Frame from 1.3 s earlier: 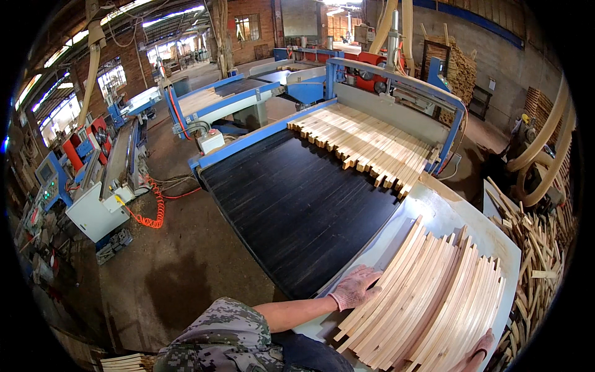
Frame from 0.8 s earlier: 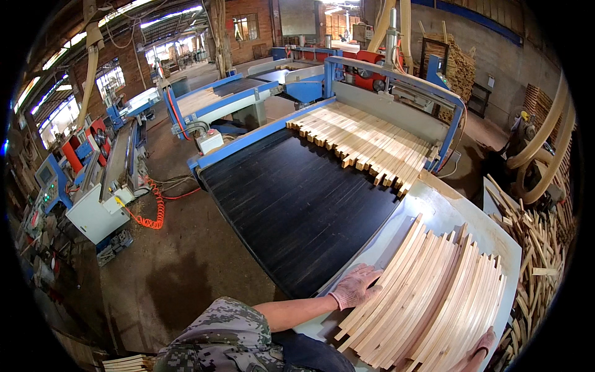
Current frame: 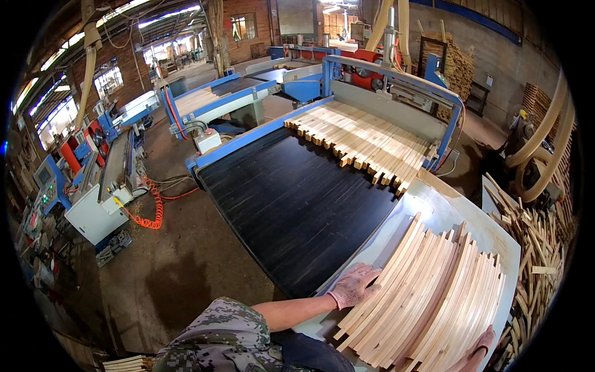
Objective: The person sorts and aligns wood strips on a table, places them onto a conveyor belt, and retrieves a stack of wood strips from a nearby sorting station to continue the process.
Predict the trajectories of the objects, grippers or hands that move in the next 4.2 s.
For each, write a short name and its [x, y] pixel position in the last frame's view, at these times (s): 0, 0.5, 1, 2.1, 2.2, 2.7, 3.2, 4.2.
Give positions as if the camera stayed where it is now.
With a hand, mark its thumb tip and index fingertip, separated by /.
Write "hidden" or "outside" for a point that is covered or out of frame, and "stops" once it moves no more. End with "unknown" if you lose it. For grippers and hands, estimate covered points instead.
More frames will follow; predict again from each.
right hand: [466, 342]/[486, 328] [467, 348]/[487, 327] [462, 354]/[482, 329] unknown

